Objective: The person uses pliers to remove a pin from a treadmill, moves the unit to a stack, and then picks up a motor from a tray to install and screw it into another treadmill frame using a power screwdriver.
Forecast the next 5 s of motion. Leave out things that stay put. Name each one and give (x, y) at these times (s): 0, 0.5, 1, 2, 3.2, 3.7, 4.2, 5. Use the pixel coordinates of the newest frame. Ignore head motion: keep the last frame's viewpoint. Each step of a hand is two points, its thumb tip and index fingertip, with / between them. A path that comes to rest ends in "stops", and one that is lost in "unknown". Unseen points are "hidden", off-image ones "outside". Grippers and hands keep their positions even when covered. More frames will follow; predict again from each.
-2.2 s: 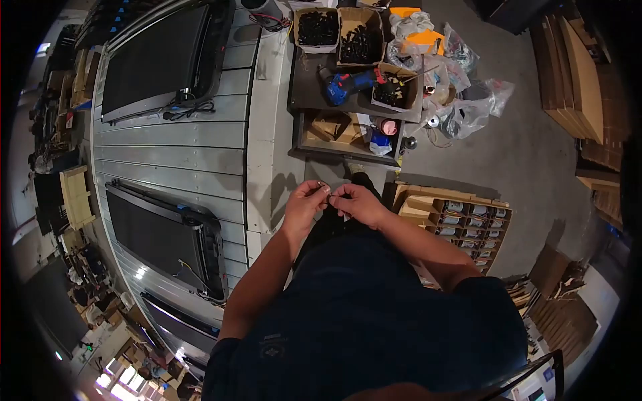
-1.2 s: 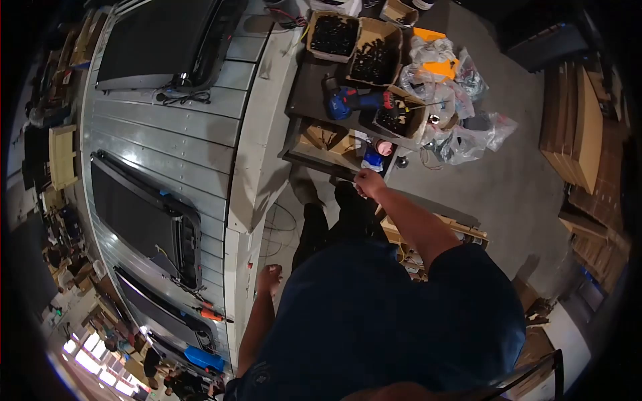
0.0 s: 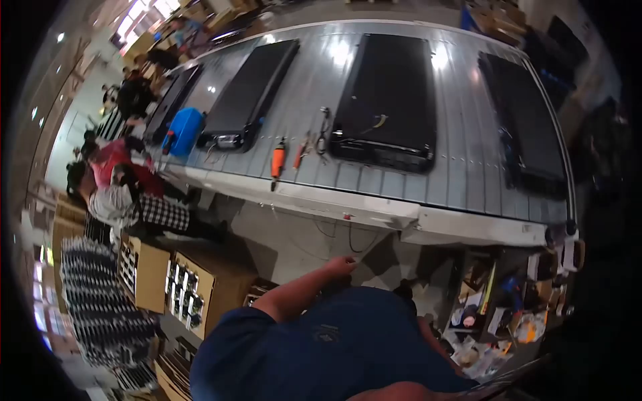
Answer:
black treadmill with motor and red wires: (249, 95) (249, 95) (249, 95) (248, 95) (241, 104) (348, 298) outside hidden
left hand: (357, 265)/(354, 263) (249, 259)/(253, 262) (196, 216)/(198, 220) (214, 99)/(215, 104) unknown
right hand: (409, 318)/(410, 319) (329, 245)/(334, 247) (261, 172)/(278, 165) (260, 90)/(265, 97) (213, 160)/(236, 175) (271, 352)/(284, 345) outside outside

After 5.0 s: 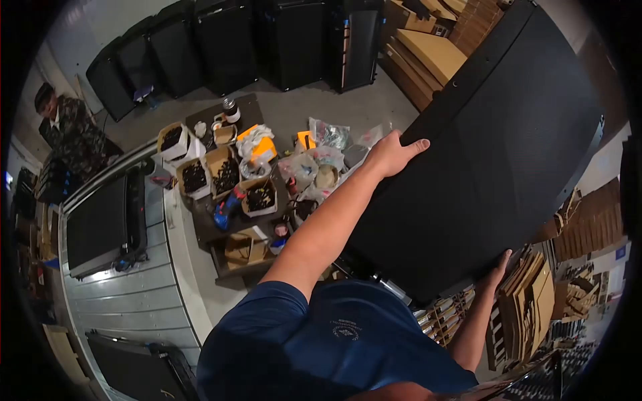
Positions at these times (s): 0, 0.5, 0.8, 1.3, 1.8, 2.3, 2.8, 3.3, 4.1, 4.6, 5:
black treadmill with motor and red wires: (481, 170) (463, 115) (432, 104) (400, 119) (398, 113) (400, 93) (388, 60) (359, 42) (359, 42) (359, 42) hidden
left hand: (430, 142)/(399, 138) (435, 87)/(420, 93) (409, 84)/(396, 94) (382, 94)/(376, 107) (382, 94)/(380, 106) (383, 77)/(387, 87) (368, 21)/(371, 30) (347, 10)/(347, 12) (415, 71)/(414, 77) (466, 130)/(464, 133) (478, 168)/(477, 166)
right hand: (511, 251)/(499, 242) (501, 141)/(492, 146) (473, 108)/(468, 119) (431, 96)/(432, 108) (418, 84)/(419, 92) (432, 64)/(428, 71) (419, 23)/(412, 27) (402, 29)/(400, 34) (395, 45)/(396, 48) (413, 85)/(415, 82) (399, 122)/(399, 117)

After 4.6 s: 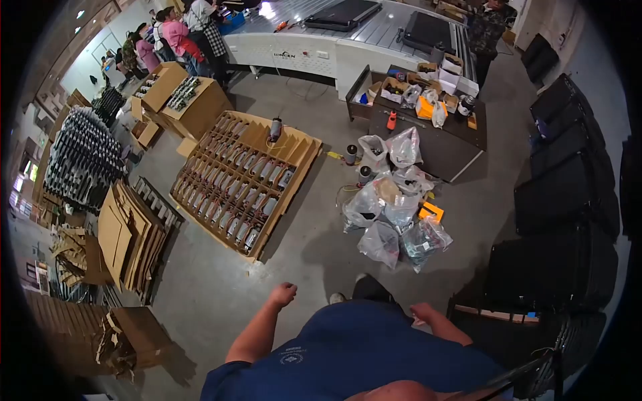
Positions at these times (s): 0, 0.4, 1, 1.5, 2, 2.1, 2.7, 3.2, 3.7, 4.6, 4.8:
orange power screwdriver: (282, 25) (282, 25) (282, 25) (282, 25) (282, 25) (282, 25) (282, 25) (282, 24) (292, 12) (362, 31) (362, 31)
left hand: (296, 287)/(295, 290) (254, 254)/(256, 259) (254, 122)/(254, 126) (276, 99)/(273, 105) (289, 48)/(288, 51) (292, 47)/(292, 51) (292, 31)/(290, 35) (281, 24)/(274, 25) (293, 14)/(292, 14) (340, 26)/(339, 29) (302, 24)/(300, 27)
right hand: (410, 308)/(412, 315) (382, 210)/(387, 215) outside outside outside outside (320, 54)/(320, 58) (309, 42)/(306, 43) (309, 37)/(306, 39) (324, 51)/(321, 55) (323, 46)/(321, 50)

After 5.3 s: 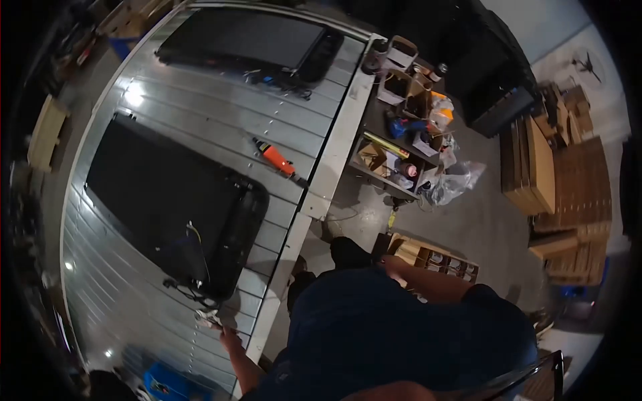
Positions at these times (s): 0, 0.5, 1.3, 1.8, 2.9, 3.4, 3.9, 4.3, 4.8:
red-handled pliers: (213, 322) (224, 260) (445, 105) (424, 80) (424, 80) (424, 80) (424, 80) hidden hidden
small black plastic part: hidden hidden hidden hidden hidden hidden (390, 121) (327, 158) (232, 193)
left hand: (221, 322)/(230, 330) (248, 274)/(246, 282) (415, 144)/(406, 147) (360, 213)/(357, 226) (376, 226)/(368, 238) (368, 215)/(365, 226) (400, 107)/(396, 105) (325, 148)/(325, 144) (221, 187)/(221, 186)
right hand: (378, 265)/(380, 263) (391, 201)/(389, 203) (456, 109)/(454, 113) (435, 90)/(436, 92) (405, 104)/(402, 102) (413, 95)/(413, 95) (407, 104)/(405, 108) (351, 150)/(341, 146) (334, 249)/(336, 247)

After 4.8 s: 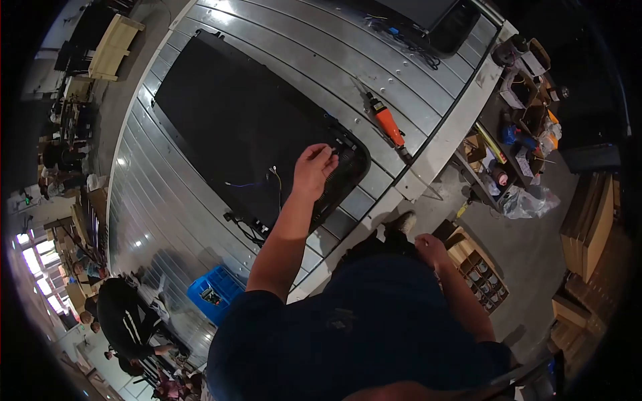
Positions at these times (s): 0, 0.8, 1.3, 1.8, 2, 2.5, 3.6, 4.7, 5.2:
gray cylindrical motor: hidden hidden hidden (407, 308) (407, 308) (407, 308) (409, 308) (432, 346) (373, 277)
small black plastic part: (332, 150) (288, 131) stops
bundled black power cord: (246, 230) (244, 226) (246, 226) (260, 232) (262, 230) hidden hidden (263, 234) (263, 234)
left hand: (326, 148)/(327, 146) (275, 233)/(247, 229) (274, 226)/(262, 233) (275, 223)/(266, 232) (279, 223)/(269, 231) (362, 261)/(350, 263) (413, 276)/(402, 278) (429, 353)/(447, 342) (375, 298)/(376, 269)
right hand: (416, 243)/(417, 239) (428, 287)/(427, 289) (441, 289)/(439, 288) (423, 317)/(420, 320) (414, 320)/(406, 326) (411, 336)/(405, 339) (412, 302)/(404, 309) (432, 338)/(426, 326) (387, 305)/(380, 296)

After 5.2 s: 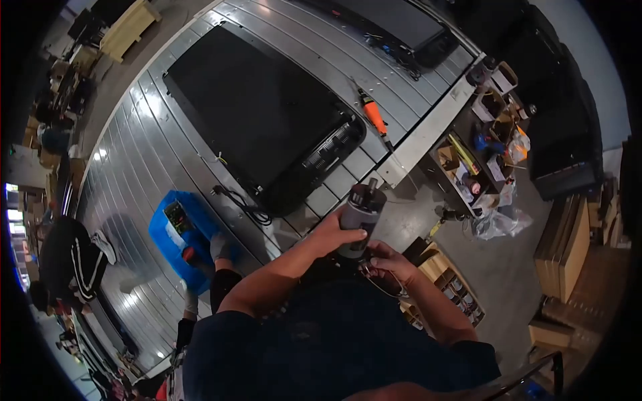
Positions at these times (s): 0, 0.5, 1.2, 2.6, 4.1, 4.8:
gray cylindrical motor: (359, 219) (294, 172) (284, 173) (337, 132) (344, 131) (339, 135)
left hand: (364, 233)/(362, 212) (290, 163)/(290, 168) (295, 168)/(271, 179) (339, 146)/(322, 135) (345, 145)/(330, 126) (342, 163)/(329, 130)
right hand: (374, 255)/(365, 249) (320, 183)/(328, 175) (334, 104)/(336, 99) (349, 116)/(351, 112) (357, 115)/(359, 113) (375, 132)/(383, 114)

